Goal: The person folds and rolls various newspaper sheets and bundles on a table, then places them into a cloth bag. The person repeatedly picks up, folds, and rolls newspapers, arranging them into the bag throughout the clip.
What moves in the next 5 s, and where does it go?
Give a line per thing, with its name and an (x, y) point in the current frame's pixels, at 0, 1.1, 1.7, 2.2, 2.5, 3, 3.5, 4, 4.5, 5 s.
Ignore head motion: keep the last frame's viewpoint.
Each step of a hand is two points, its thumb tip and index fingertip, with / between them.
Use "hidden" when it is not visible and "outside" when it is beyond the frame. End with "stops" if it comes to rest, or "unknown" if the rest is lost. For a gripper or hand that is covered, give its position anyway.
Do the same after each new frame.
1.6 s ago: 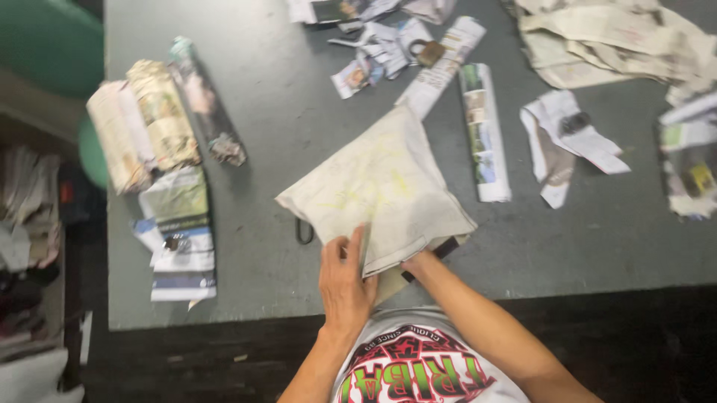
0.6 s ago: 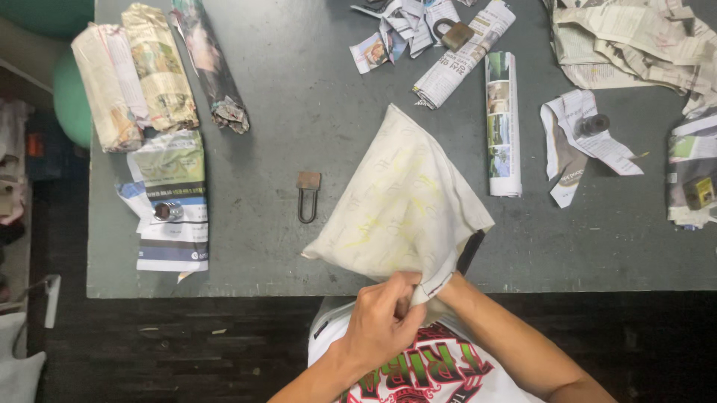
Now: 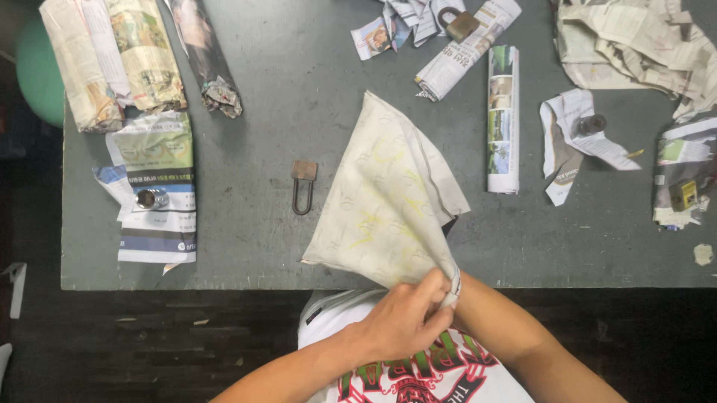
cream cloth bag: (387, 201) (417, 208) (393, 201) (334, 169) (331, 172) (328, 170) (321, 172) (324, 171) (333, 175) (349, 185)
rolled white newspaper with landscape photos: (503, 119) (503, 119) (503, 119) (503, 119) (501, 124) (499, 188) (420, 199) (395, 203) (455, 275) (395, 253)
left hand: (450, 308)/(447, 289) (384, 186)/(378, 152) (372, 192)/(327, 148) (302, 160)/(261, 122) (426, 203)/(415, 168) (388, 193)/(386, 177) (381, 208)/(400, 188) (383, 214)/(392, 199) (390, 216)/(399, 175) (407, 278)/(426, 229)
right hand: (372, 246)/(361, 221) (413, 241)/(404, 210) (405, 238)/(394, 208) (543, 131)/(552, 121) (507, 125)/(537, 119) (508, 193)/(513, 182) (426, 207)/(433, 191) (410, 213)/(404, 196) (461, 256)/(437, 228) (372, 196)/(364, 184)

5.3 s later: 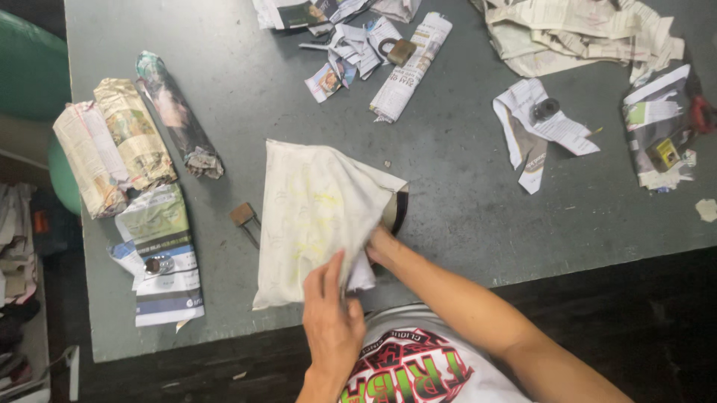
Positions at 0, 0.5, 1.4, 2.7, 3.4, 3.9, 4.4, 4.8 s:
cream cloth bag: (323, 218) (325, 230) (350, 242) (369, 249) (321, 237) stops
folded green and blue newspaper: (160, 255) (160, 255) (160, 255) (140, 277) (112, 279) (168, 257) (164, 256) (197, 236)
left hand: (348, 301)/(336, 250) (348, 331)/(320, 279) (431, 326)/(431, 276) (216, 262)/(202, 250) (195, 271)/(189, 269) (138, 263)/(115, 271) (178, 265)/(179, 256) (245, 265)/(237, 250)
right hand: (349, 209)/(336, 208) (324, 255)/(313, 245) (379, 296)/(366, 276) (462, 277)/(452, 248) (423, 217)/(423, 204) (228, 237)/(246, 230) (235, 242)/(238, 240) (252, 237)/(248, 243)

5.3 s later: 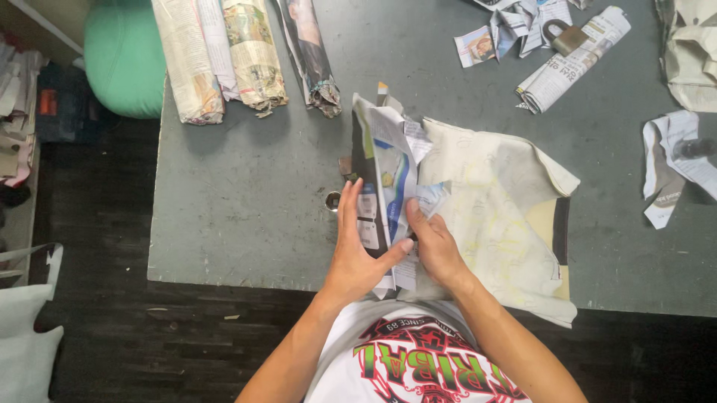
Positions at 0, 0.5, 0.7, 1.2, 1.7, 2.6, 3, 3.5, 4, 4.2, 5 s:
folded green and blue newspaper: (387, 190) (373, 183) (372, 182) (388, 173) (428, 166) (493, 206) (445, 217) (484, 218) (616, 225) (672, 231) outside
left hand: (406, 245)/(355, 183) (317, 222)/(329, 197) (307, 217)/(325, 198) (297, 202)/(320, 187) (401, 256)/(412, 199) (418, 260)/(408, 217) (396, 256)/(417, 234) (416, 227)/(411, 206) (430, 227)/(416, 170) (456, 236)/(466, 173) (525, 230)/(530, 192)
right hand: (412, 202)/(389, 212) (446, 190)/(432, 186) (445, 196)/(435, 188) (461, 205)/(456, 186) (450, 206)/(442, 183) (497, 254)/(463, 198) (497, 269)/(462, 227) (480, 238)/(478, 234) (498, 255)/(532, 187) (503, 258)/(516, 179) (629, 279)/(613, 253)

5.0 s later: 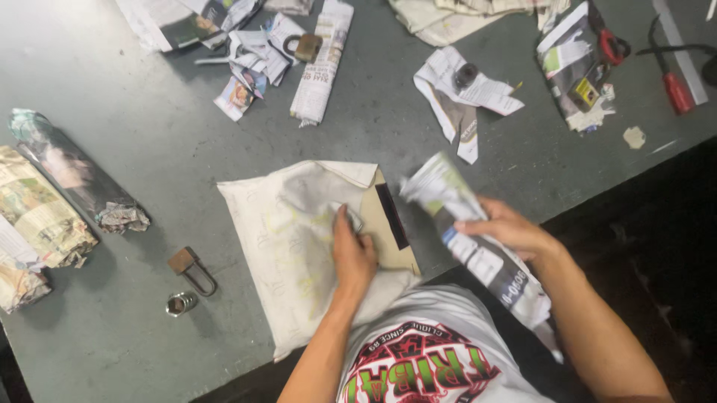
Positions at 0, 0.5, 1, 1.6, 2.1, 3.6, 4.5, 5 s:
cream cloth bag: (314, 246) (318, 259) (317, 228) (375, 236) (350, 265) (40, 344) outside (127, 384)
beige newspaper bundle with red lines: (16, 274) (16, 274) (16, 274) (16, 274) (16, 274) (26, 248) (47, 238) (213, 164)
left hand: (362, 235)/(342, 205) (361, 286)/(350, 258) (364, 301)/(345, 258) (327, 295)/(322, 273) (347, 353)/(345, 338) (34, 242)/(22, 262) (88, 259)/(31, 256) (145, 287)/(150, 266)
right hand: (457, 232)/(449, 210) (321, 245)/(310, 238) (312, 257)/(306, 255) (361, 284)/(352, 271) (345, 310)/(336, 289) (187, 342)/(177, 299) (88, 304)/(104, 209) (181, 193)/(190, 157)

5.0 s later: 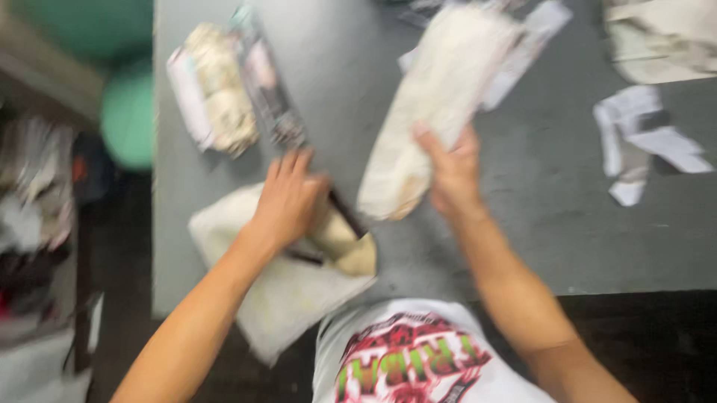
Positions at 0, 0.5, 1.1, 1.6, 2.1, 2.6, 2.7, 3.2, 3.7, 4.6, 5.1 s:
cream cloth bag: (280, 274) (269, 278) (438, 198) (475, 206) (450, 217) (471, 224) (473, 225) (464, 225) (453, 227) (455, 235) (463, 246)
beige newspaper bundle with red lines: (435, 112) (418, 184) (668, 60) (477, 209) (429, 234) (427, 225) (437, 225) (417, 221) (418, 239) (483, 235) (483, 235)
dark rolled newspaper with a portrait: (267, 81) (267, 81) (267, 81) (267, 81) (267, 81) (267, 81) (267, 81) (267, 81) (267, 81) (275, 75) (284, 60)
left hand: (317, 198)/(328, 182) (185, 239)/(190, 221) (362, 199)/(359, 140) (395, 219)/(388, 191) (371, 212)/(362, 172) (391, 243)/(391, 179) (391, 240)/(390, 177) (392, 252)/(391, 188) (388, 262)/(397, 209) (281, 64)/(225, 68) (309, 80)/(279, 59)
right hand: (415, 126)/(428, 97) (381, 192)/(385, 160) (561, 190)/(652, 80) (464, 237)/(460, 202) (464, 256)/(440, 226) (449, 234)/(428, 182) (434, 241)/(405, 187) (418, 258)/(391, 227) (408, 253)/(389, 221) (421, 260)/(414, 232) (414, 277)/(406, 247)

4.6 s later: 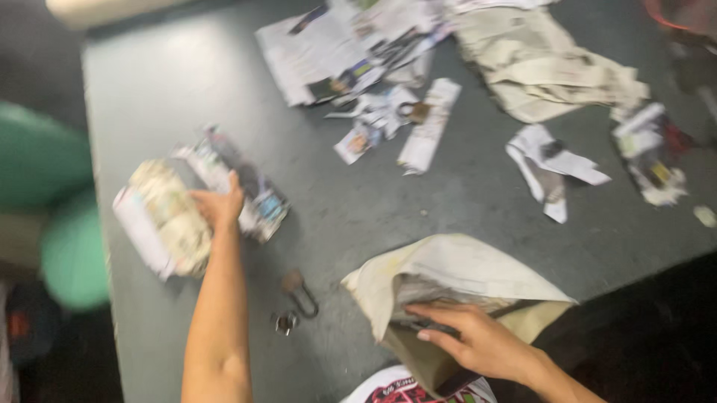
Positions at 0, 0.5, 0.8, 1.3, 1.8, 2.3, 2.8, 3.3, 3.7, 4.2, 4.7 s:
cream cloth bag: (448, 300) (459, 308) (468, 312) (548, 333) (485, 303) (474, 288) (478, 299) (470, 287) (470, 295) (444, 292) (455, 295)
dark rolled newspaper with a portrait: (233, 185) (236, 170) (242, 186) (500, 268) (674, 242) (413, 300) (406, 290) (398, 296) (396, 286) (401, 318) (431, 311)
left hand: (236, 172)/(182, 189) (266, 177)/(233, 167) (247, 180)/(233, 166) (466, 326)/(456, 257) (456, 325)/(464, 304) (375, 312)/(396, 250) (383, 310)/(396, 263) (403, 277)/(410, 255) (398, 298)/(377, 248) (377, 328)/(362, 271) (379, 305)/(377, 275)
right hand: (425, 338)/(409, 308) (424, 359)/(406, 326) (435, 357)/(415, 325) (511, 314)/(488, 256) outside (461, 320)/(444, 284) (438, 299)/(431, 266) (408, 321)/(398, 271) (412, 314)/(384, 304) (408, 304)/(386, 289) (502, 294)/(496, 275)

